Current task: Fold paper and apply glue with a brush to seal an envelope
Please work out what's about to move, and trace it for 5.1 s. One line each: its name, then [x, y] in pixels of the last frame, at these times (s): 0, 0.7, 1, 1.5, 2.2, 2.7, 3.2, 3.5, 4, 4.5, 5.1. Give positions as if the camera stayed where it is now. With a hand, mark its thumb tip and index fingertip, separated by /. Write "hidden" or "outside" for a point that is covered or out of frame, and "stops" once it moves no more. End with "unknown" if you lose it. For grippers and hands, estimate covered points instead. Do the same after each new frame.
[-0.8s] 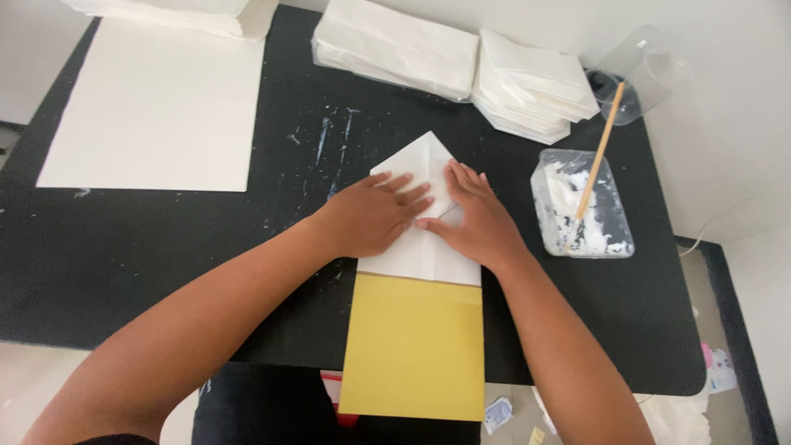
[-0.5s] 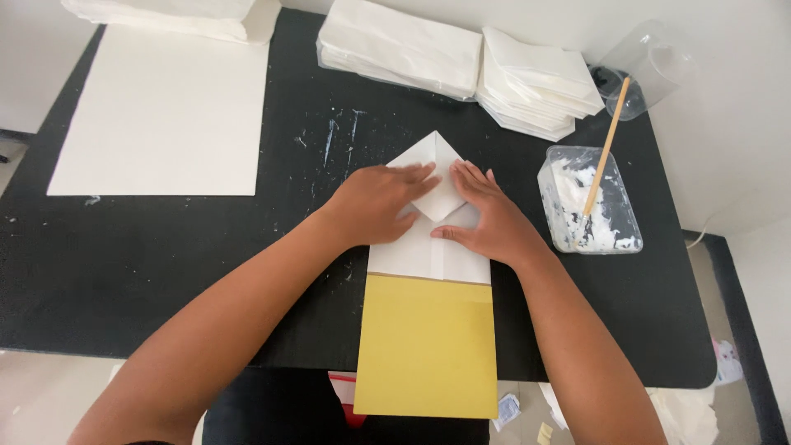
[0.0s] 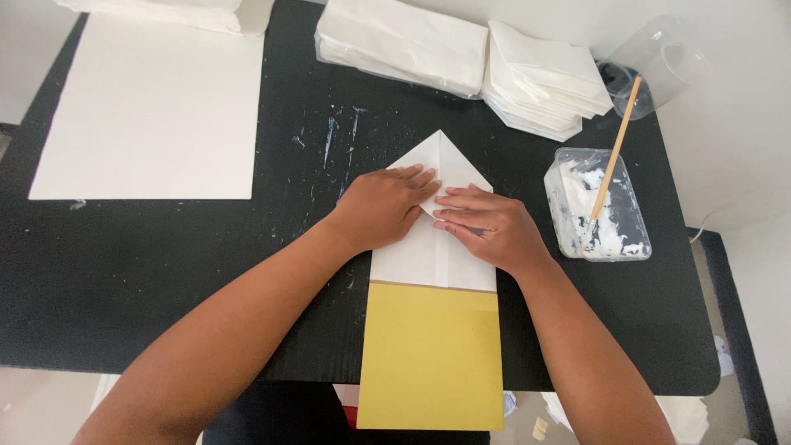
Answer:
white paper envelope with yellow card insert: [434, 279] [437, 311] [424, 318] [424, 317] [425, 323] [424, 324] [428, 306] [427, 306] [426, 309] [446, 333] [447, 358]
left hand: [418, 205]/[438, 183] [434, 239]/[438, 226] [437, 233]/[438, 215] [437, 238]/[440, 224] [445, 237]/[451, 222] [439, 231]/[427, 203] [440, 216]/[427, 186] [441, 214]/[424, 185] [437, 216]/[426, 191] [436, 225]/[429, 203] [434, 223]/[436, 214]
right hand: [440, 225]/[432, 213] [451, 229]/[445, 228] [451, 214]/[447, 211] [470, 200]/[473, 188] [454, 214]/[471, 202] [458, 213]/[476, 176] [460, 210]/[479, 166] [459, 202]/[478, 167] [451, 205]/[466, 184] [447, 225]/[461, 181] [413, 265]/[422, 249]

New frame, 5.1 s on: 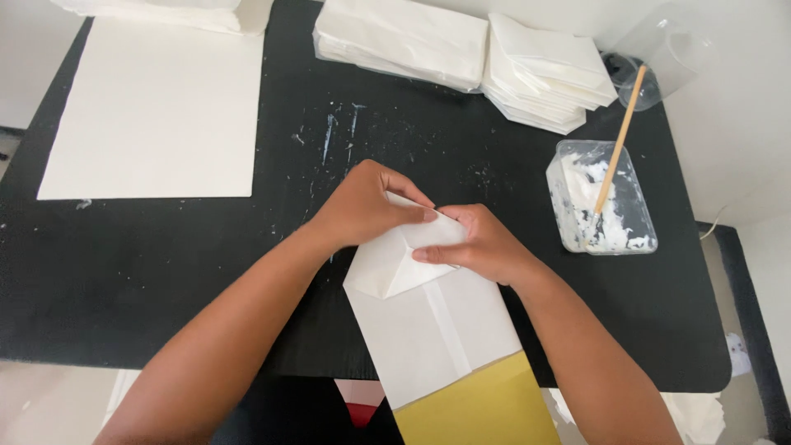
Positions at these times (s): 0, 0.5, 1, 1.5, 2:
white paper envelope with yellow card insert: [445, 351] [452, 335] [445, 338] stops
left hand: [430, 216]/[432, 208] [416, 204]/[420, 199] [424, 205]/[429, 189] [430, 206]/[444, 192] [436, 218]/[448, 210]
right hand: [410, 259]/[419, 243] [443, 233]/[443, 205] [430, 239]/[431, 207] [426, 233]/[430, 196] [439, 225]/[444, 185]

